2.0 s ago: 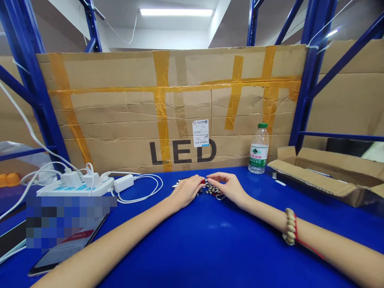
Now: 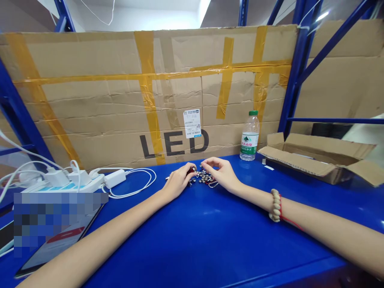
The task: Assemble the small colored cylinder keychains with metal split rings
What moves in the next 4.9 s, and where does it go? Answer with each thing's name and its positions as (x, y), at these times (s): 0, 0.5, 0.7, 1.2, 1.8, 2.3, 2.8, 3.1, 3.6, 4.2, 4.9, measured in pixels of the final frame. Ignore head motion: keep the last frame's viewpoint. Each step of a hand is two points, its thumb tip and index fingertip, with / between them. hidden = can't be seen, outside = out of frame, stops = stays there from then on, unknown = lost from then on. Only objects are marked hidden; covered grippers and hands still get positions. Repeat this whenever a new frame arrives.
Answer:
small red cylinder keychain: (194, 171) (195, 172) (195, 173) (194, 171) (196, 173) (197, 179) (199, 180) (198, 174) (198, 173) (196, 172) (193, 172)
small silver metal ring cap: (201, 166) (200, 170) (198, 170) (197, 170) (198, 173) (199, 178) (200, 179) (200, 174) stops
left hand: (197, 173)/(197, 170) (198, 174)/(199, 173) (197, 175)/(200, 174) (196, 174)/(199, 170) (196, 175)/(199, 175) (197, 181)/(200, 181) (197, 181)/(201, 180) (197, 177)/(201, 174) (196, 176)/(202, 170) (195, 175)/(201, 171) (193, 172)/(198, 170)
right hand: (203, 164)/(201, 166) (201, 168)/(200, 168) (199, 170)/(200, 169) (198, 174)/(198, 172) (200, 176)/(200, 174) (202, 180)/(203, 182) (199, 181)/(206, 183) (199, 175)/(204, 178) (200, 173)/(201, 176) (198, 171)/(204, 177) (200, 172)/(197, 166)

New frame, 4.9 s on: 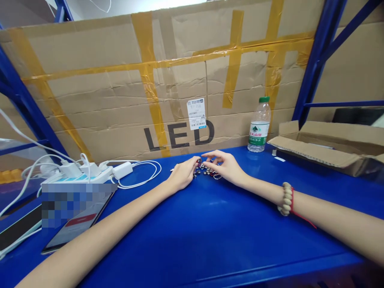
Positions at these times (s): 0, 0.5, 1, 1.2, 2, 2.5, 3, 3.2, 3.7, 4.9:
left hand: (197, 164)/(202, 162) (199, 165)/(203, 164) (201, 169)/(205, 169) (203, 171)/(206, 171) (203, 169)/(202, 170) (202, 168)/(208, 163) (199, 167)/(205, 167) stops
right hand: (203, 164)/(201, 157) (204, 164)/(202, 158) (208, 166)/(206, 168) (211, 166)/(209, 170) (203, 164)/(206, 176) (204, 162)/(206, 173) (204, 164)/(205, 174) stops

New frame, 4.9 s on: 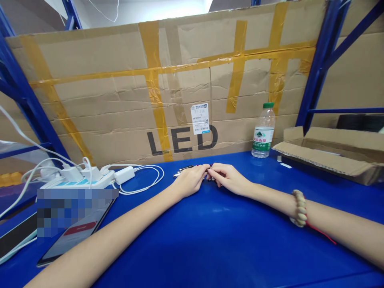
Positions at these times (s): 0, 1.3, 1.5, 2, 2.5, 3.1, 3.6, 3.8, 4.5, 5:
small silver metal ring cap: hidden hidden hidden hidden (209, 169) (210, 170) (241, 210) (241, 210) (241, 210) (229, 197)
right hand: (208, 171)/(211, 181) (208, 171)/(211, 181) (208, 170)/(212, 177) (209, 171)/(203, 163) (209, 170)/(207, 169) (211, 172)/(211, 175) (209, 175)/(210, 176) (209, 172)/(210, 174) (228, 216)/(218, 208) (232, 216)/(212, 206)

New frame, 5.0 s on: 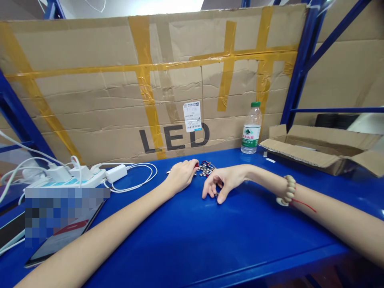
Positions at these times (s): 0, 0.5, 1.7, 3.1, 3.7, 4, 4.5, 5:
small silver metal ring cap: (219, 191) (210, 181) (204, 183) (209, 187) stops
right hand: (221, 207)/(203, 199) (200, 196)/(196, 191) (194, 191)/(200, 190) (195, 195)/(210, 193) (194, 194)/(210, 193) (195, 194)/(210, 193) (194, 193)/(210, 194) (195, 193)/(206, 193)

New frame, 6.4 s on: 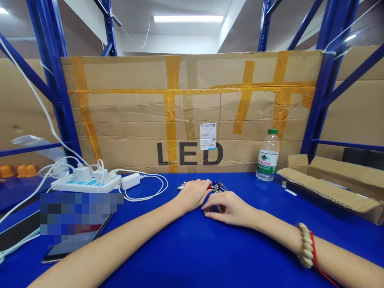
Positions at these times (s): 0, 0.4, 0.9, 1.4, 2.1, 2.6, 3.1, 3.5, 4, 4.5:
small silver metal ring cap: hidden hidden hidden (214, 182) (215, 185) (216, 187) (214, 185) (215, 190) (214, 191) (215, 187)
right hand: (208, 215)/(203, 212) (206, 213)/(200, 212) (205, 208)/(203, 204) (216, 181)/(212, 180) (215, 185)/(215, 185) (214, 188)/(218, 188) (215, 187)/(214, 184) (215, 194)/(218, 193) (213, 192)/(220, 196) (212, 189)/(218, 194)

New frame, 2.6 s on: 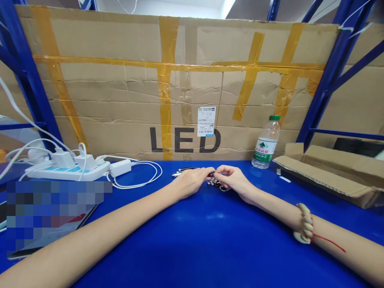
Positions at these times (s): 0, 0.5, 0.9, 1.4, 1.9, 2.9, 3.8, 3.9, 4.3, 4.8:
left hand: (210, 178)/(213, 173) (207, 173)/(210, 171) (209, 178)/(207, 178) (208, 178)/(207, 180) (209, 177)/(209, 177) (206, 174)/(211, 172) (207, 181)/(211, 182) (207, 182)/(211, 182) (207, 179)/(211, 178) (209, 177)/(209, 176)
right hand: (212, 174)/(215, 175) (212, 173)/(211, 170) (212, 181)/(215, 180) (210, 179)/(217, 183) (209, 176)/(215, 181) (213, 173)/(212, 173) (214, 180)/(215, 183) (213, 182)/(215, 184) (211, 179)/(218, 182) (211, 174)/(216, 179)

